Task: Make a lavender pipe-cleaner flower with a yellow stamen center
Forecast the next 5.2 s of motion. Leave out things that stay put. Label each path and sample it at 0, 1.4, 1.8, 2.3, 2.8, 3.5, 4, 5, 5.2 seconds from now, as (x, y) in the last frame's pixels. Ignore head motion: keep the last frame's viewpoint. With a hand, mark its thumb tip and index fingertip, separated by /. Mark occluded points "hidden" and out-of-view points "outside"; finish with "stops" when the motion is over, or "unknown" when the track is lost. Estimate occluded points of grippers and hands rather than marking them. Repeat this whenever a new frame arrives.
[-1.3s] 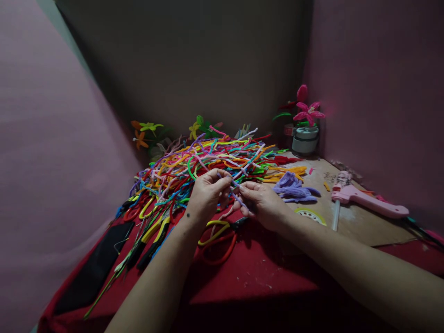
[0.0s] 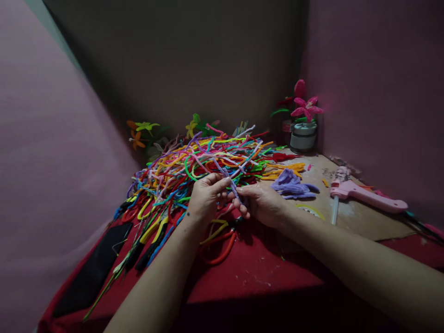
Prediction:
right hand: (238, 192)/(231, 197) (236, 193)/(233, 193) (236, 194)/(235, 194) (236, 190)/(235, 199) (233, 192)/(235, 206) (235, 198)/(237, 202) (236, 197)/(237, 200) (235, 191)/(238, 196) (236, 191)/(238, 195)

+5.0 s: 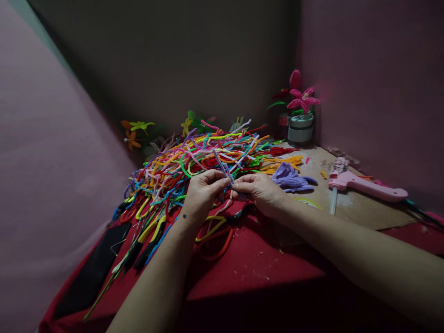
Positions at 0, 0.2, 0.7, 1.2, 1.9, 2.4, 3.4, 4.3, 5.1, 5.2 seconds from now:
lavender pipe cleaner: (229, 176) (230, 175) (231, 174) (227, 178) (224, 183) (228, 181) (231, 185) (230, 183) (231, 181) (232, 180)
left hand: (233, 180)/(228, 184) (231, 179)/(227, 184) (232, 182)/(232, 178) (230, 187)/(232, 187) (230, 189)/(222, 197) (229, 184)/(230, 184) (227, 188)/(230, 188) (226, 180)/(225, 181) (237, 184)/(229, 176) (235, 183)/(226, 170)

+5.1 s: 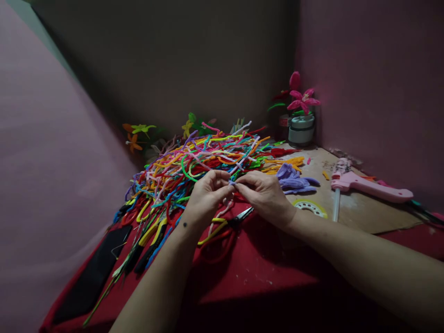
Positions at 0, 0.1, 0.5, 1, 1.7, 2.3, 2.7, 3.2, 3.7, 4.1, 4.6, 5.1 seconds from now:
lavender pipe cleaner: (232, 182) (233, 181) (232, 178) (225, 191) (222, 177) (225, 174) (229, 178) (225, 178) (222, 177) (227, 178) stops
left hand: (238, 186)/(231, 178) (236, 185)/(227, 172) (236, 182)/(224, 180) (233, 187)/(236, 191) (236, 180)/(237, 183) (236, 181)/(235, 187) (226, 175)/(227, 173) (235, 180)/(232, 186) (234, 179)/(227, 186) (235, 183)/(233, 186) (234, 184)/(232, 188) (232, 180)/(231, 183)

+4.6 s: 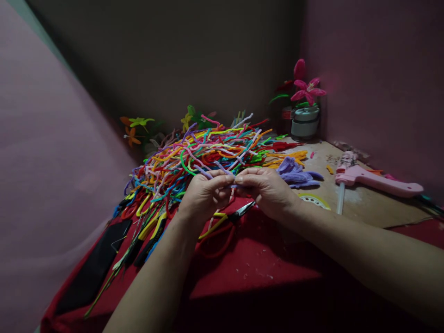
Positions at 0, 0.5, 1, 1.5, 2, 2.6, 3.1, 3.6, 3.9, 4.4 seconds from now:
left hand: (234, 178)/(231, 182) (232, 174)/(231, 177) (236, 174)/(233, 179) (228, 168)/(224, 173) (222, 164)/(217, 169) (217, 161)/(211, 168) (236, 175)/(234, 174) (231, 174)/(228, 173) (234, 176)/(229, 175) (235, 175)/(230, 175)
right hand: (237, 182)/(239, 184) (235, 179)/(237, 183) (234, 179)/(235, 186) (232, 181)/(237, 187) (232, 184)/(228, 186) (234, 181)/(231, 180) (238, 181)/(236, 184) (234, 181)/(230, 185) (232, 185)/(233, 185) (231, 183)/(234, 193)

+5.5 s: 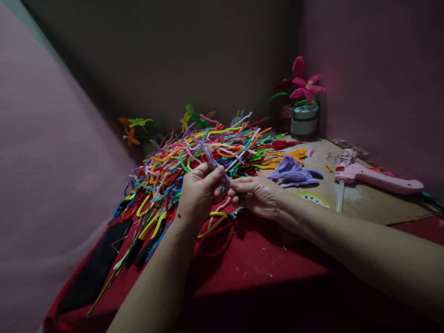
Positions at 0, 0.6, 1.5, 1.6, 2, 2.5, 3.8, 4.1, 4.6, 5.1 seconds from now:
lavender pipe cleaner: (220, 171) (227, 177) (228, 172) (231, 174) (233, 169) (225, 181) (229, 179) (233, 178) (235, 185) (230, 188)
left hand: (227, 170)/(222, 176) (231, 173)/(225, 178) (232, 174)/(228, 179) (231, 172)/(228, 178) (231, 180)/(233, 178) (230, 191)/(224, 198) (226, 179)/(226, 180) (228, 182)/(231, 184) (225, 185)/(226, 190) (225, 182)/(227, 186)
right hand: (230, 186)/(230, 187) (230, 182)/(230, 188) (233, 185)/(232, 190) (234, 184)/(234, 188) (236, 185)/(237, 188) (235, 193)/(234, 199) (232, 182)/(235, 191) (233, 184)/(235, 192) (236, 167)/(233, 167) (233, 190)/(233, 193)

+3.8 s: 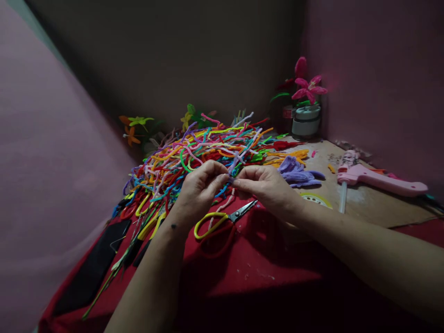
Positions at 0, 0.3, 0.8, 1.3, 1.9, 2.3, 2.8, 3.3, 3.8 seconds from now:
lavender pipe cleaner: (231, 179) (235, 179) (236, 185) (232, 188) (230, 188) (234, 182) (234, 185) (234, 187) (239, 199)
left hand: (228, 179)/(227, 180) (229, 182)/(233, 184) (227, 185)/(227, 190) (226, 182)/(229, 186) (227, 185)/(231, 173) (231, 181)/(233, 180) (232, 177)/(232, 181) (231, 179)/(233, 183) (233, 190)/(235, 187)
right hand: (234, 182)/(237, 191) (235, 184)/(236, 192) (238, 167)/(235, 167) (235, 190)/(235, 193) (231, 196)/(235, 199) (233, 190)/(236, 194) (234, 187)/(233, 199) (233, 190)/(237, 198) (234, 197)/(240, 203)

